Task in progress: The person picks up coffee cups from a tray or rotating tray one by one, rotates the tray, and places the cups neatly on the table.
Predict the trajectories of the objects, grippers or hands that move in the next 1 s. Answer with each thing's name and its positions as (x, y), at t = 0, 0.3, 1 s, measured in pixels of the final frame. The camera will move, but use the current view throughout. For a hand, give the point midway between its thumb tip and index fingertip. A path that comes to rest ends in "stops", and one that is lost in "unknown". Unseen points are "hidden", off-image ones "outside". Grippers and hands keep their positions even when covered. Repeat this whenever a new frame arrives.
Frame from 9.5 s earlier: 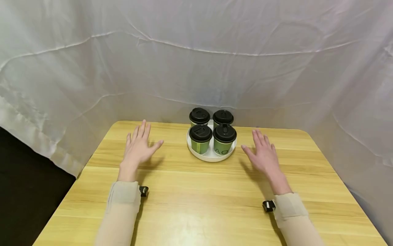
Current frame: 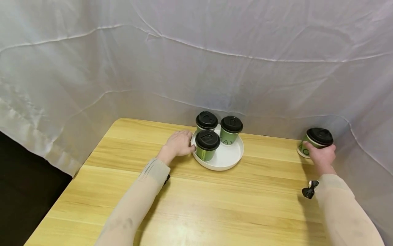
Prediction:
right hand: (320, 143) (320, 143) (325, 135)

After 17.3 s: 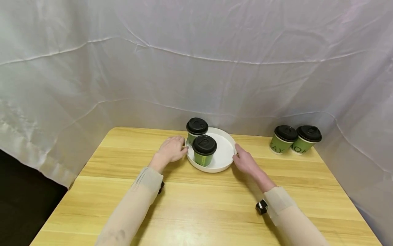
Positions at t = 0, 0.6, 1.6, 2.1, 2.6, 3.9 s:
green coffee cup with black lid: (204, 150) (207, 152) (214, 152) (217, 152) (220, 152) (227, 149)
green coffee cup with black lid: (196, 131) (196, 133) (195, 138) (196, 141) (197, 142) (202, 149)
left hand: (187, 146) (187, 149) (191, 158) (184, 152) (185, 149) (187, 154)
right hand: (236, 147) (235, 146) (234, 156) (235, 151) (236, 148) (238, 154)

